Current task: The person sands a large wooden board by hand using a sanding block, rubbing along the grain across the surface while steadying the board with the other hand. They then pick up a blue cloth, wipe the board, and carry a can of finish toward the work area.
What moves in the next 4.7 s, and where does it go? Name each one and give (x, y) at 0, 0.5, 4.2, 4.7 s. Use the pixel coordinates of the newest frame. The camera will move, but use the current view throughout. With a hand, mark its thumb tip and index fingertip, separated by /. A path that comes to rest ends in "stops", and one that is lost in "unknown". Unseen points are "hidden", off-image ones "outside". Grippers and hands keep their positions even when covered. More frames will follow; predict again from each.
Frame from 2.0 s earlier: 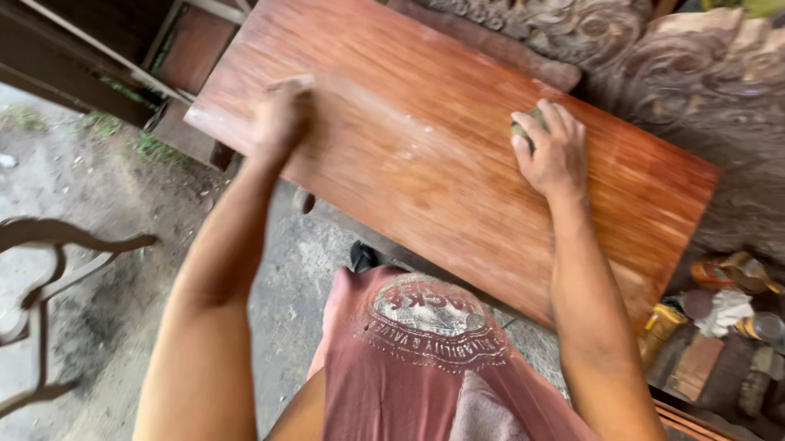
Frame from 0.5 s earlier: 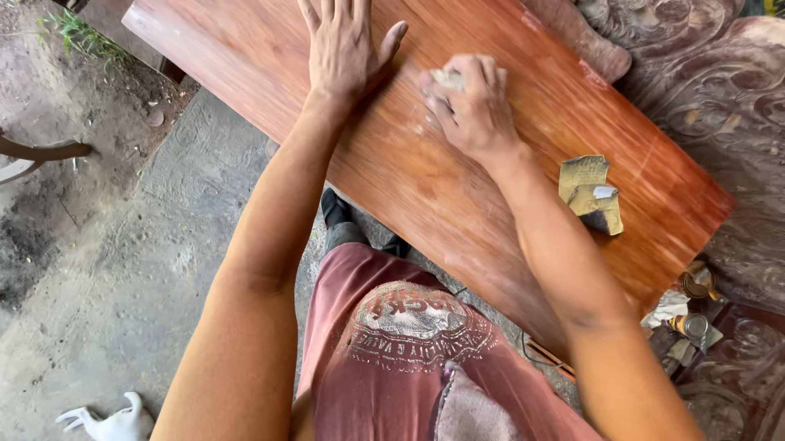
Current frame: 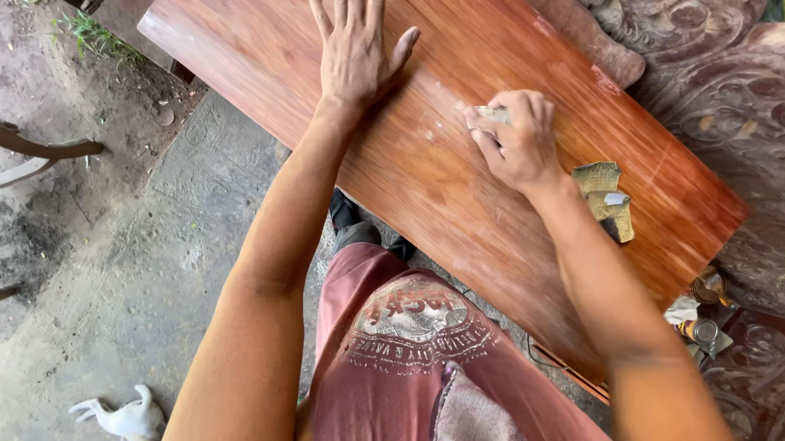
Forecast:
small folded sandpaper pad: (491, 116) (441, 64) (415, 87) (450, 135)
right hand: (455, 117)/(453, 108) (436, 92)/(447, 89) (414, 115)/(413, 106) (426, 144)/(418, 131)

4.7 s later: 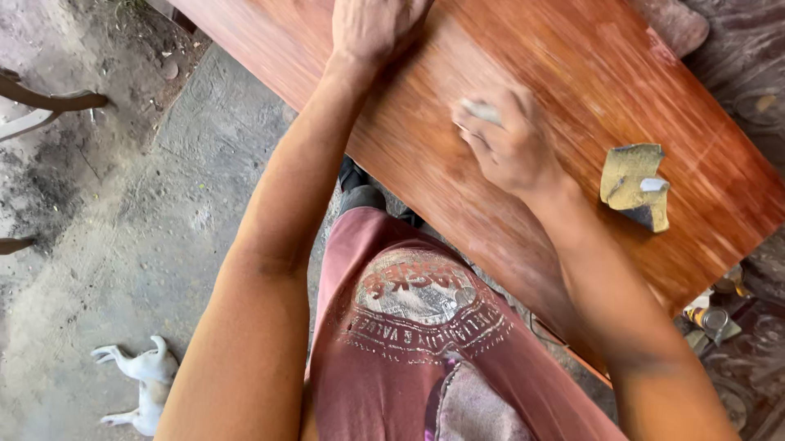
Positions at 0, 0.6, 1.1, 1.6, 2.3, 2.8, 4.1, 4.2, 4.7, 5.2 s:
small folded sandpaper pad: (480, 111) (572, 191) (577, 99) outside (654, 29) (657, 50) (661, 88) (598, 31) (629, 57) (668, 104)
right hand: (452, 120)/(444, 106) (551, 191)/(555, 176) (566, 107)/(576, 93) outside (634, 34)/(624, 10) (626, 12)/outside (634, 69)/(640, 42) (587, 33)/(593, 10) (617, 56)/(625, 46) (653, 105)/(660, 89)

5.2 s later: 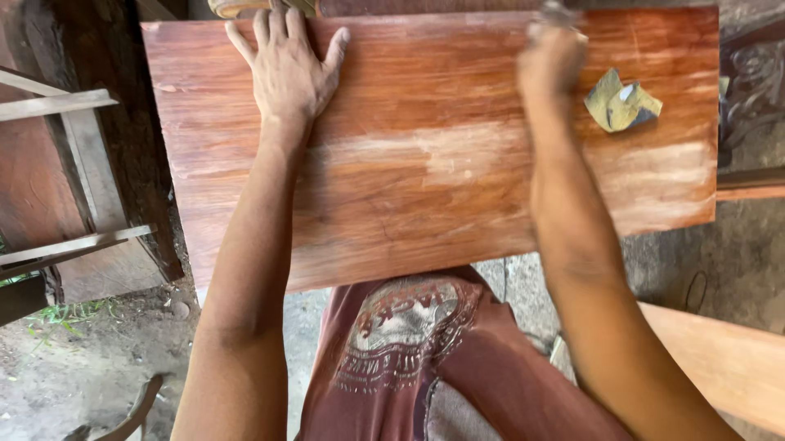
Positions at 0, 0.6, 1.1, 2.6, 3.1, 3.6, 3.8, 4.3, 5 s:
small folded sandpaper pad: (558, 22) (504, 31) (429, 32) hidden (186, 41) (191, 63) (195, 54) (171, 61) (201, 58)
left hand: (346, 32)/(293, 15) (348, 31)/(286, 5) (346, 36)/(290, 12) (345, 240)/(319, 203) (251, 193)/(206, 175) (254, 175)/(207, 163) (254, 175)/(204, 164) (255, 172)/(212, 160) (257, 173)/(213, 162)
right hand: (550, 31)/(543, 18) (497, 27)/(488, 21) (454, 38)/(440, 22) unknown

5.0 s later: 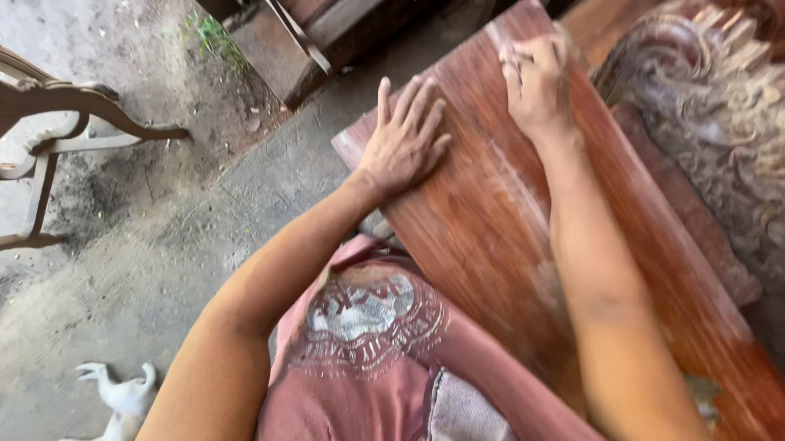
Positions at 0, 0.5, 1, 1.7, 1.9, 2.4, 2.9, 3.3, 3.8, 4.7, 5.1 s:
small folded sandpaper pad: (519, 56) (488, 29) (486, 70) (467, 73) (459, 92) (444, 59) (456, 70) (444, 51) (463, 89) (446, 74) (457, 98)
left hand: (447, 143)/(439, 104) (440, 124)/(429, 84) (440, 121)/(427, 83) (421, 105)/(402, 75) (421, 106)/(402, 76) (430, 110)/(413, 77) (427, 109)/(410, 79) (426, 107)/(408, 74) (425, 103)/(405, 72) (430, 108)/(413, 75) (439, 117)/(426, 78)
right hand: (492, 50)/(492, 45) (484, 54)/(487, 51) (470, 62)/(468, 62) (453, 84)/(452, 79) (442, 95)/(439, 86) (443, 86)/(438, 71) (442, 78)/(442, 66) (444, 75)/(445, 64) (439, 86)/(437, 76) (433, 82)/(432, 73) (440, 94)/(435, 85)

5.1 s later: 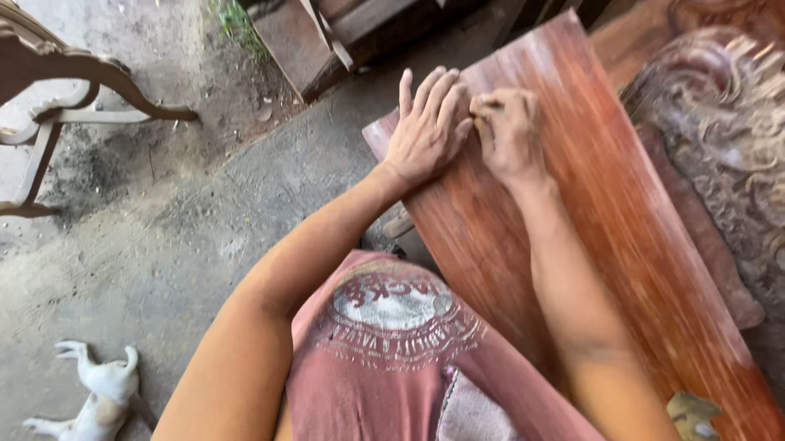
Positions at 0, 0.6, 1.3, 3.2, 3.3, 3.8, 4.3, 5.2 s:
large reddish wooden board: (583, 245) (583, 245) (550, 251) (568, 248) (568, 248) (568, 248) (568, 248) (532, 258)
small folded sandpaper pad: (485, 108) (503, 63) (539, 59) (583, 37) (591, 63) hidden hidden hidden
left hand: (465, 125)/(458, 85) (463, 137)/(459, 96) (463, 147)/(456, 115) (459, 141)/(475, 72) (459, 142)/(474, 75) (453, 144)/(475, 76) (363, 91)/(361, 58) (386, 144)/(392, 126)
right hand: (468, 102)/(465, 93) (497, 88)/(498, 80) (526, 82)/(529, 79) (573, 56)/(578, 54) (577, 58)/(577, 56) (573, 64)/(573, 62) (494, 86)/(488, 90) (501, 272)/(513, 255)

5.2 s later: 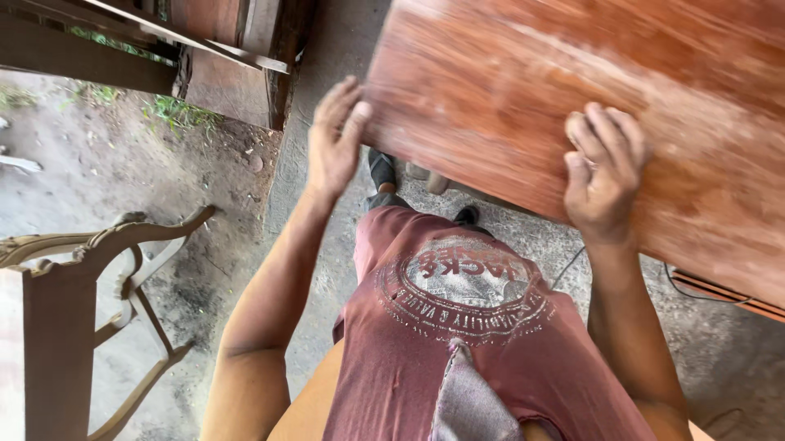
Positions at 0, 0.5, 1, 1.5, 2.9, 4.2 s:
large reddish wooden board: (589, 104) (623, 132) (569, 107) stops
small folded sandpaper pad: hidden (683, 217) (758, 336) (751, 301) hidden hidden
yellow-backed dark sandpaper sheet: outside outside outside outside (757, 267) (670, 234)
dark sandpaper piece: hidden hidden hidden hidden outside (765, 288)
left hand: (368, 111)/(360, 90) (416, 98)/(396, 72) (653, 252)/(676, 223) outside (736, 261)/(730, 246) (635, 242)/(656, 217)
right hand: (568, 144)/(569, 119) (672, 233)/(682, 219) (749, 330)/(753, 327) (765, 294)/(764, 301) outside outside/(780, 270)

